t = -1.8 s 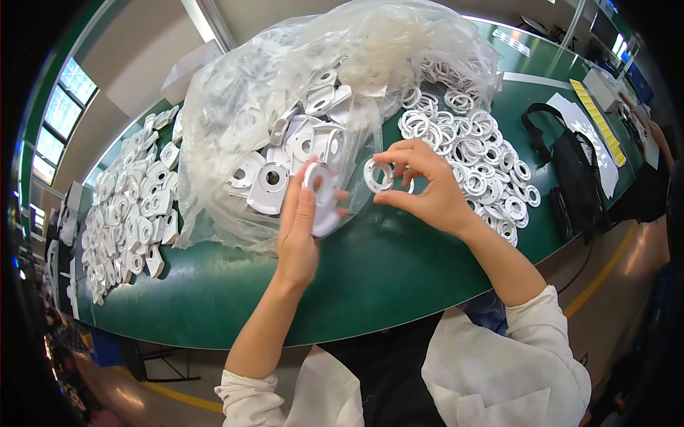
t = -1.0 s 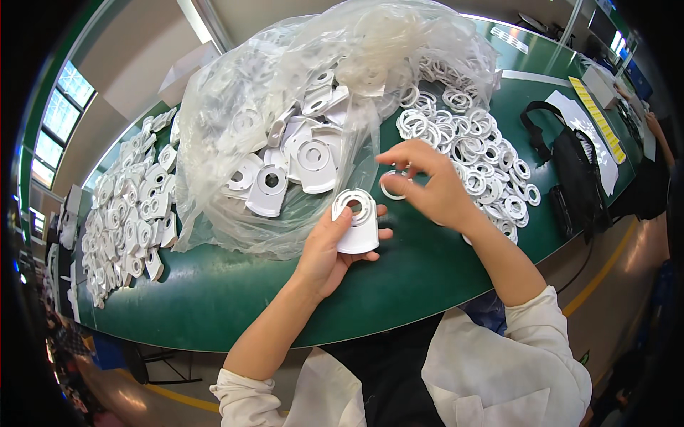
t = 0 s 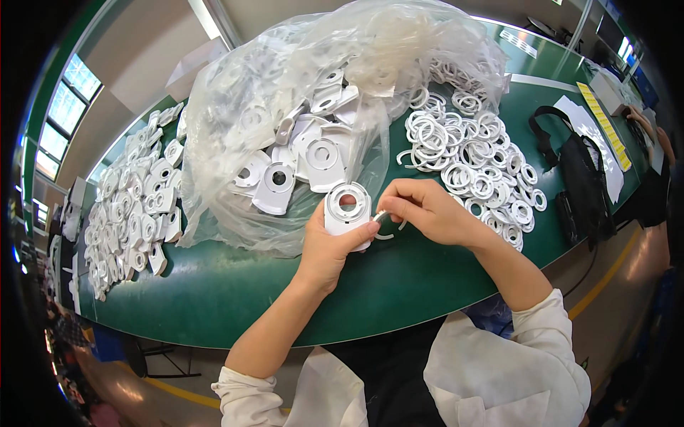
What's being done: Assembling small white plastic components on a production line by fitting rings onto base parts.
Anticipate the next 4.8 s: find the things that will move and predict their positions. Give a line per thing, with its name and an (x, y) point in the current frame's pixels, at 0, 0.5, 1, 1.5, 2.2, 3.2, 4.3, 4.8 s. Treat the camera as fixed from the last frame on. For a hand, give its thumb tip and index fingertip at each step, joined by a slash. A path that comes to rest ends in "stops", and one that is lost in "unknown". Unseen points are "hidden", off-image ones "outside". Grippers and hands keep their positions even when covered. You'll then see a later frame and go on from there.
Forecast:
white plastic base part: (348, 215) (362, 211) (383, 229) (378, 230) (374, 222) (386, 239) (375, 212) (378, 211)
flat white plastic ring: (347, 202) (358, 198) (385, 215) (383, 217) (373, 206) (376, 232) (375, 199) (373, 197)
white C-shaped retaining ring: (389, 223) (397, 187) (386, 214) (382, 216) (372, 205) (375, 231) (375, 198) (373, 197)
left hand: (378, 226)/(358, 198) (376, 230)/(366, 193) (387, 239)/(388, 203) (380, 233)/(384, 207) (362, 211)/(366, 209) (364, 216)/(364, 239) (377, 232)/(359, 217) (380, 232)/(377, 203)
right hand: (385, 206)/(381, 208) (399, 171)/(388, 164) (382, 206)/(373, 194) (383, 203)/(375, 192) (385, 189)/(378, 188) (383, 213)/(383, 212) (370, 208)/(386, 201) (382, 193)/(390, 197)

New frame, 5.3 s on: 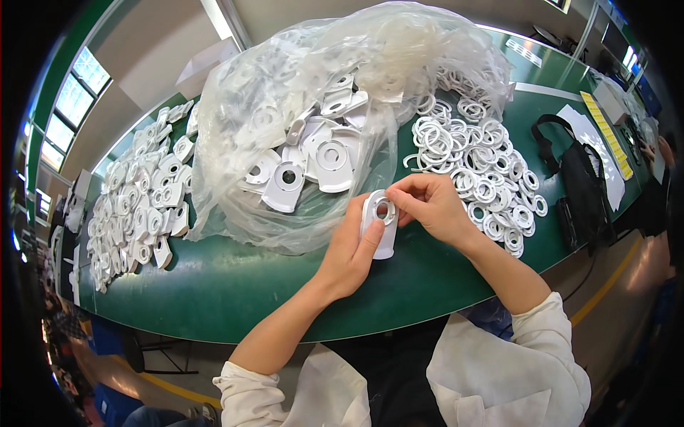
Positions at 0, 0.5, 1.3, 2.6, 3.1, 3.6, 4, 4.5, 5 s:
white plastic base part: (379, 223) (381, 227) (372, 228) (368, 253) stops
flat white plastic ring: (382, 210) (381, 214) (377, 217) (373, 196) (282, 158) (212, 245) (170, 177) hidden hidden
white C-shaped retaining ring: (382, 208) (382, 210) (399, 191) (405, 221) stops
left hand: (382, 225)/(376, 196) (356, 204)/(399, 212) (353, 195)/(395, 222) (371, 205)/(351, 197) (279, 160)/(284, 145) (212, 244)/(208, 229) (168, 178)/(172, 174) (168, 61)/(175, 74) (344, 411)/(335, 411)
right hand: (391, 194)/(386, 196) (389, 200)/(389, 187) (416, 176)/(404, 157) (389, 212)/(387, 204) (401, 199)/(394, 193) (396, 199)/(387, 192) (402, 207)/(393, 201) (396, 224)/(388, 217) (395, 211)/(386, 203)

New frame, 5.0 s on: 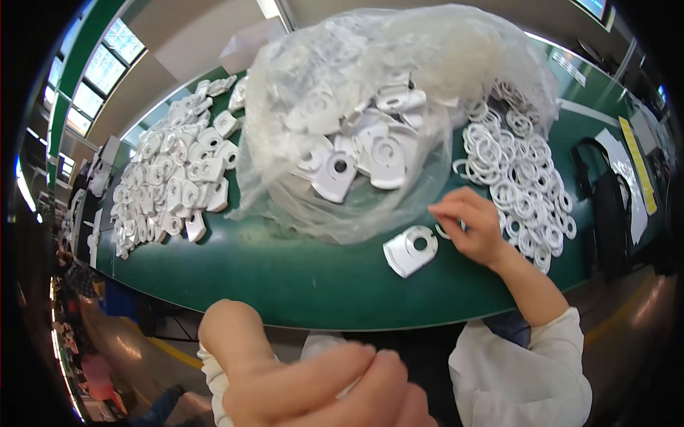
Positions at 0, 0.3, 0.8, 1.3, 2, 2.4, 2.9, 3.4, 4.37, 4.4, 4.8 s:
white plastic base part: (410, 251) (410, 251) (413, 246) (421, 231) (434, 187) (416, 176) (418, 184) (421, 204) (439, 235) stops
white C-shaped retaining ring: (449, 226) (449, 226) (449, 226) hidden hidden (458, 135) (446, 176) (446, 194) (440, 220) stops
flat white plastic ring: hidden hidden (492, 215) (422, 219) (425, 174) (421, 174) (415, 173) (418, 189) (441, 221) stops
left hand: (404, 409)/(403, 409) (432, 416)/(429, 411) (419, 259)/(419, 213) (408, 206)/(431, 209) (428, 173)/(434, 169) (405, 159)/(421, 161) (442, 188)/(424, 167) (434, 198)/(427, 185) (439, 238)/(445, 207) (440, 237)/(445, 207) (437, 230)/(436, 218)
right hand: (441, 216)/(434, 209) (475, 179)/(472, 171) (487, 226)/(482, 208) (433, 234)/(432, 217) (454, 177)/(454, 174) (465, 134)/(461, 126) (453, 175)/(450, 169) (451, 187)/(447, 179) (444, 212)/(438, 199) (444, 213)/(438, 200) (443, 209)/(440, 208)

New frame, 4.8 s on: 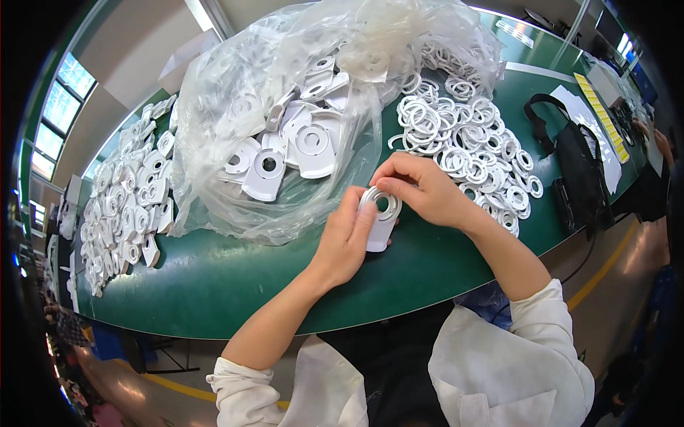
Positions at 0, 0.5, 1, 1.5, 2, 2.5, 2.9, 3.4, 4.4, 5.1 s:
white plastic base part: (378, 219) (373, 189) (383, 207) (386, 227) (369, 201) (360, 201) hidden hidden hidden hidden
white C-shaped retaining ring: (381, 203) (361, 177) (375, 206) (374, 221) (365, 189) (358, 186) hidden hidden hidden hidden
flat white plastic ring: (381, 204) (361, 177) (375, 206) (374, 221) (365, 190) (358, 187) hidden hidden hidden hidden
white plastic base part: (314, 151) (314, 151) (314, 151) (314, 151) (314, 151) (314, 151) (314, 151) (309, 151) (358, 210) (364, 201)
flat white plastic ring: (438, 202) (438, 202) (438, 202) (438, 202) (438, 202) (438, 202) (438, 202) (396, 206) (360, 193) (362, 187)
left hand: (379, 210)/(378, 197) (355, 191)/(357, 176) (358, 194)/(374, 198) (361, 201)/(352, 219) (382, 215)/(362, 188) (368, 220)/(359, 183) (122, 173)/(128, 176) (315, 158)/(285, 133) (355, 188)/(362, 185) (363, 199)/(365, 182)
right hand: (381, 185)/(379, 186) (384, 166)/(375, 166) (380, 185)/(376, 183) (371, 198)/(377, 200) (375, 172)/(377, 176) (378, 181)/(372, 182) (434, 195)/(424, 172) (397, 218)/(388, 196) (463, 118)/(461, 107) (437, 109)/(428, 107)

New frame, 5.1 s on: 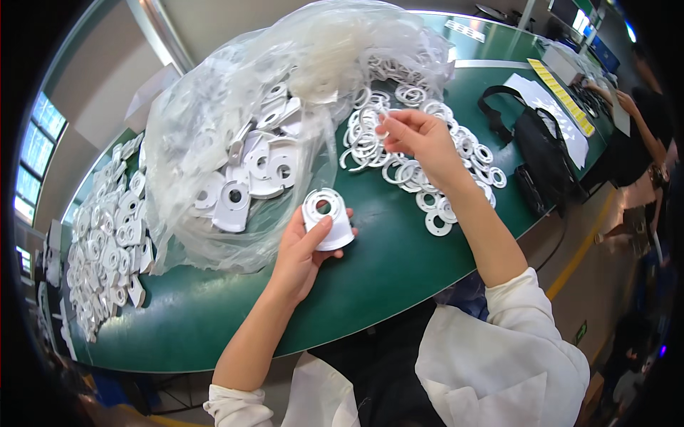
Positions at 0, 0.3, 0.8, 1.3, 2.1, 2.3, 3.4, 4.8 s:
white plastic base part: (328, 219) (324, 213) (325, 215) (338, 228) (334, 230) (340, 214) stops
flat white plastic ring: (323, 206) (319, 201) (320, 205) (338, 217) (330, 216) (327, 204) (323, 215) (335, 206)
white C-shaped retaining ring: (373, 120) (324, 189) (323, 202) (341, 215) (333, 214) (331, 202) (329, 213) (338, 204)
left hand: (327, 217)/(328, 200) (325, 232)/(324, 192) (322, 221)/(329, 195) (339, 229)/(340, 201) (320, 215)/(324, 221) (322, 213)/(322, 202) (314, 209)/(316, 222) (349, 232)/(335, 214)
right hand: (388, 120)/(380, 119) (350, 206)/(334, 200) (358, 214)/(336, 214) (349, 198)/(339, 190) (341, 196)/(336, 193) (344, 187)/(332, 188) (340, 196)/(335, 188) (337, 198)/(353, 200)

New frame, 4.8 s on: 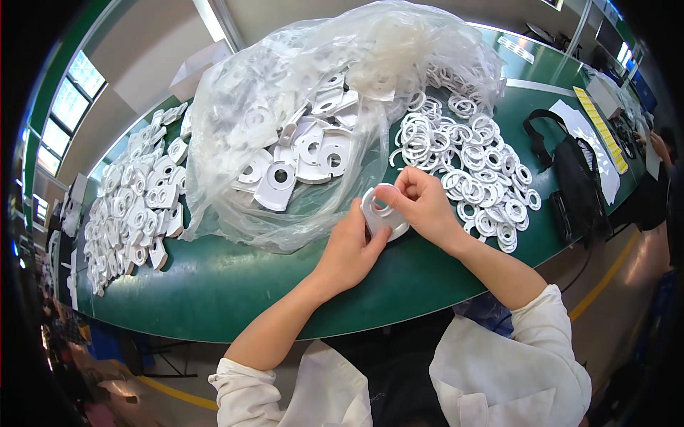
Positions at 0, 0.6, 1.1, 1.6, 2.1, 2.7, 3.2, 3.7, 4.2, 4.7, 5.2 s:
white plastic base part: (385, 213) (184, 143) hidden hidden hidden hidden hidden hidden hidden hidden hidden
white plastic base part: (276, 186) (276, 186) (276, 186) (276, 186) (276, 186) (272, 195) (311, 196) (358, 215) (362, 211) (375, 222) (357, 215)
white C-shaped retaining ring: hidden hidden hidden hidden hidden hidden (428, 163) (443, 128) hidden hidden hidden
flat white plastic ring: hidden hidden hidden hidden hidden hidden hidden hidden (425, 181) (376, 217) (353, 202)
pile of white plastic rings: (468, 171) (468, 171) (468, 171) (468, 171) (454, 161) stops
left hand: (387, 229)/(375, 210) (180, 149)/(183, 146) (173, 168)/(148, 159) (377, 210)/(354, 155) (340, 192)/(317, 161) (334, 189)/(312, 169) (315, 190)/(303, 200) (361, 210)/(349, 180) (331, 188)/(361, 180) (363, 203)/(384, 197) (359, 201)/(362, 196)
right hand: (381, 195)/(395, 199) (393, 191)/(387, 182) (396, 206)/(389, 179) (507, 261)/(532, 180) (443, 228)/(453, 162) (405, 191)/(409, 167) (422, 166)/(415, 150) (433, 136)/(433, 121) (430, 198)/(424, 179) (383, 183)/(381, 176) (420, 178)/(423, 172)

